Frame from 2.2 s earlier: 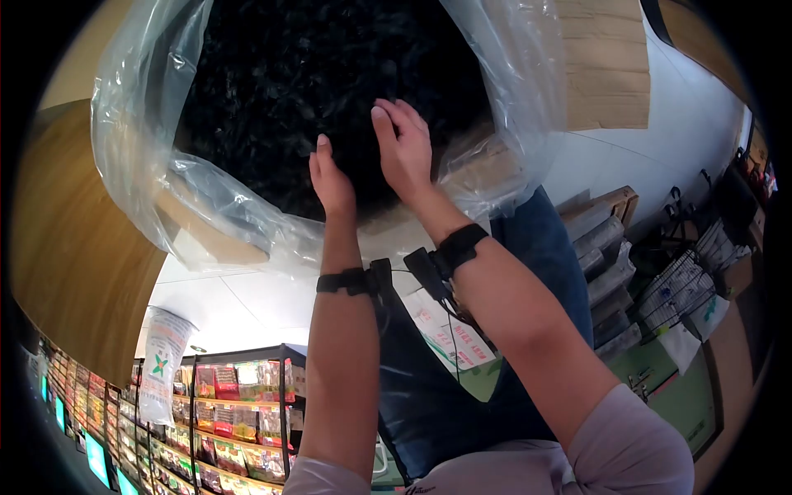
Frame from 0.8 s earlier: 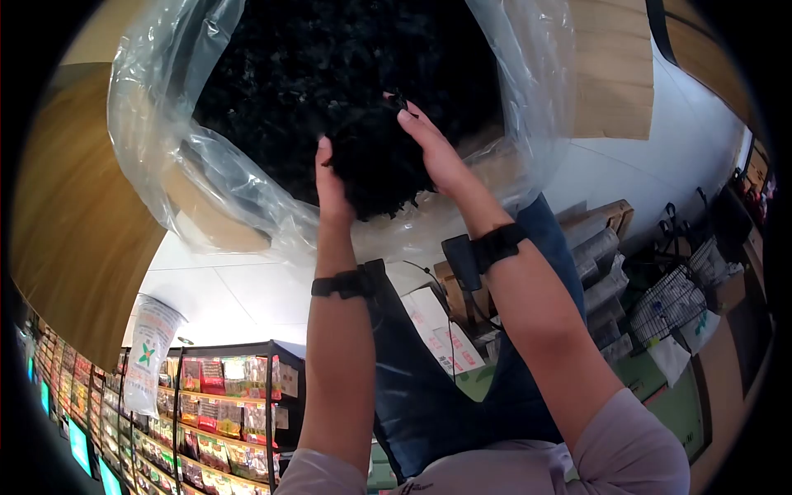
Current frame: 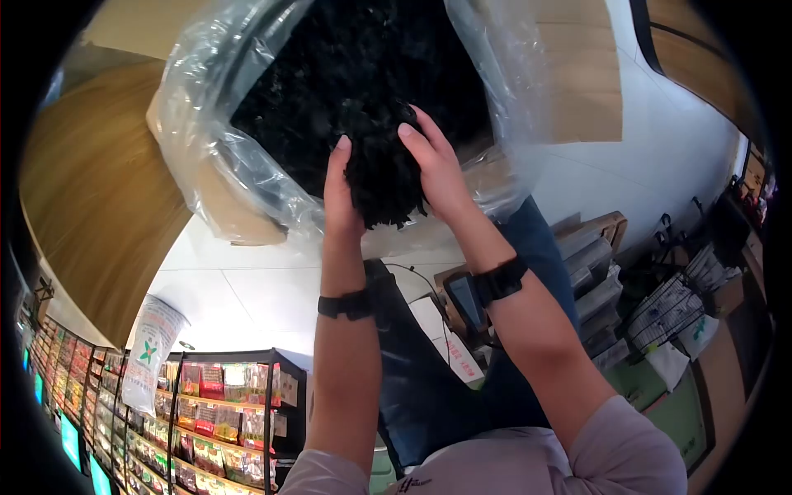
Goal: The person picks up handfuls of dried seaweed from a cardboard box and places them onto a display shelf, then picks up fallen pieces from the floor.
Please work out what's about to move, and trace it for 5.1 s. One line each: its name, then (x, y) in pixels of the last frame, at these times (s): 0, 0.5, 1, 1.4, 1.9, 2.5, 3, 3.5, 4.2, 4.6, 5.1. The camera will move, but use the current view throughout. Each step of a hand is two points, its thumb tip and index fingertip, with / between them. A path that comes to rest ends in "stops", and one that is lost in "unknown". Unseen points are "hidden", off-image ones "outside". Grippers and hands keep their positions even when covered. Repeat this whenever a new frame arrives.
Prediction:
handful of dried seaweed: (382, 171) (400, 231) outside hidden hidden hidden hidden hidden hidden hidden hidden
left hand: (340, 135)/(372, 123) (337, 179)/(365, 154) outside unknown
right hand: (401, 124)/(397, 107) (438, 163)/(425, 128) outside/(555, 375) unknown

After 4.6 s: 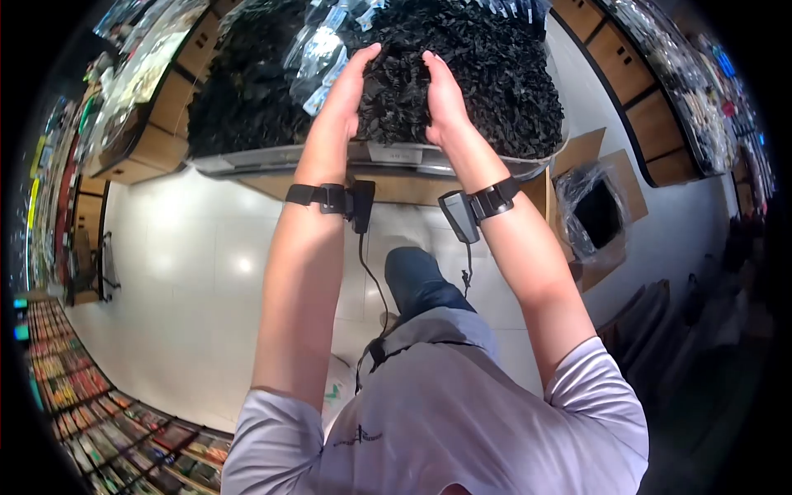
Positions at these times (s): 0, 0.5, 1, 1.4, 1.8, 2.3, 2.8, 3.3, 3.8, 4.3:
handful of dried seaweed: (395, 94) (377, 27) (388, 34) hidden hidden hidden hidden hidden hidden hidden
long dried seaweed piece: (468, 277) (468, 277) (468, 277) (468, 277) (468, 277) (468, 277) (468, 277) (466, 285) (509, 241) (510, 256)
twisted dried seaweed piece: (458, 321) (458, 321) (458, 321) (458, 321) (458, 321) (458, 321) (458, 321) (451, 322) (476, 312) (500, 330)
left hand: (376, 44)/(395, 53) (368, 9)/(379, 18) (357, 16)/(355, 18) (384, 131)/(393, 133) (411, 272)/(419, 268) (455, 304)/(464, 297) (466, 282)/(476, 279) (466, 285)/(472, 282) (512, 253)/(507, 244) (514, 264)/(508, 263)
right hand: (427, 51)/(415, 50) (398, 11)/(401, 15) (440, 34)/(434, 31) (500, 291)/(501, 280) (482, 394)/(484, 387) (478, 376)/(480, 372) (465, 325)/(467, 320) (455, 325)/(455, 324) (476, 315)/(479, 313) (497, 333)/(501, 332)

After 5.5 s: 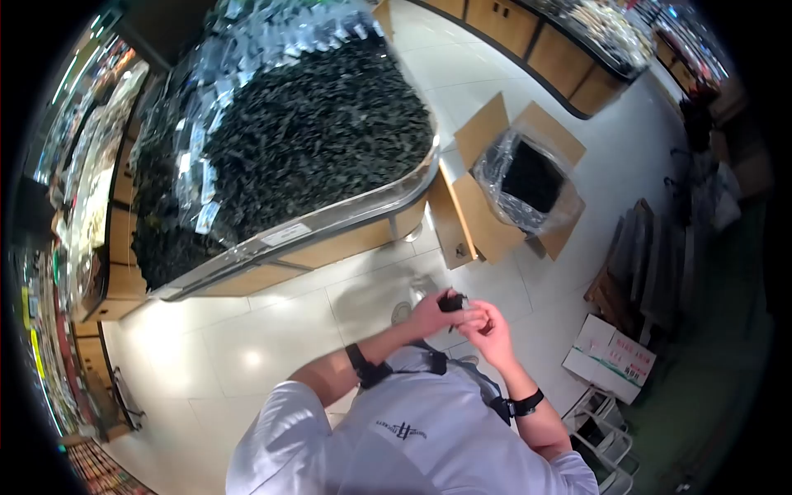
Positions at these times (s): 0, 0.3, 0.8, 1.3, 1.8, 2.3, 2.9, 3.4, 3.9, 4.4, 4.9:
left hand: (465, 311)/(455, 299) (316, 229)/(314, 216) (265, 216)/(267, 208) (251, 231)/(252, 226) (207, 141)/(201, 143) (227, 132)/(212, 129) (378, 242)/(380, 232) (451, 276)/(450, 261) (524, 299)/(513, 286) (560, 235)/(551, 232) (564, 212)/(551, 211)
right hand: (464, 327)/(469, 306) (485, 304)/(486, 293) (500, 316)/(498, 311) (514, 309)/(513, 308) (516, 303)/(515, 306) (520, 305)/(518, 305) (570, 338)/(559, 344) (586, 358)/(578, 363) (625, 318)/(616, 318) (639, 293)/(633, 280) (632, 202)/(625, 199)

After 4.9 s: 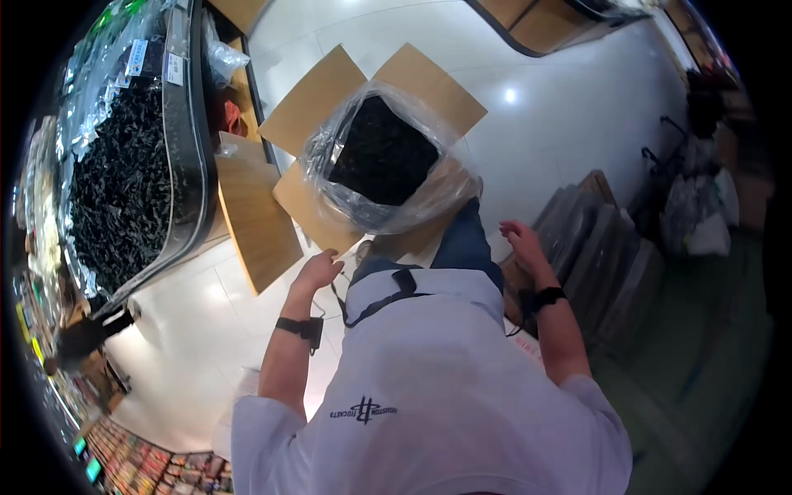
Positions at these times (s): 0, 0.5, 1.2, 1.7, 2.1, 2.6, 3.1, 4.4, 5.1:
left hand: (342, 261)/(335, 251) (371, 178)/(374, 186) (360, 164)/(360, 164) (361, 159)/(359, 158) (358, 156)/(356, 157) (362, 161)/(360, 161) (367, 161)/(362, 162) (372, 162)/(368, 158) (367, 152)/(367, 151)
right hand: (508, 231)/(501, 221) (413, 130)/(411, 130) (379, 108)/(381, 103) (373, 125)/(373, 116) (370, 125)/(374, 116) (371, 138)/(374, 128) (371, 138)/(372, 130) (376, 144)/(377, 136) (375, 138)/(379, 129)

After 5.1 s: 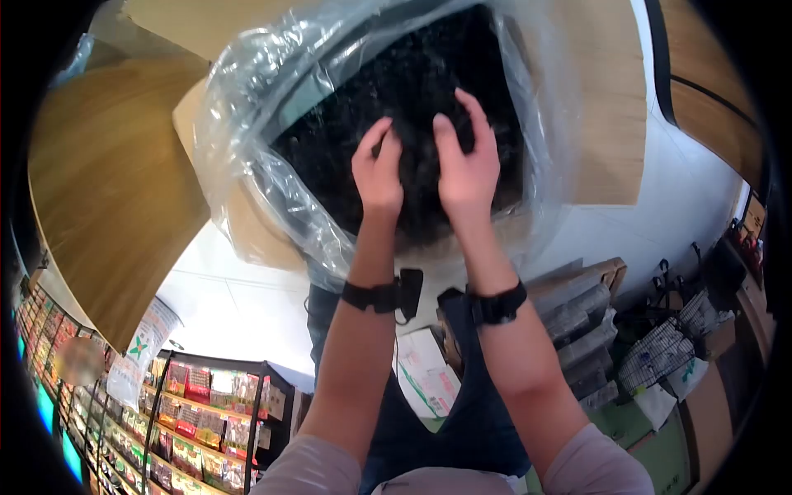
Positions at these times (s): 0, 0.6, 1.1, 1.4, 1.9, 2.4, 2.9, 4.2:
handful of dried seaweed: (420, 167) (435, 190) (506, 480) outside hidden hidden hidden hidden
left hand: (392, 129)/(390, 118) (408, 138)/(402, 132) (484, 455)/(422, 296) unknown
right hand: (437, 120)/(458, 96) (454, 127)/(470, 109) unknown

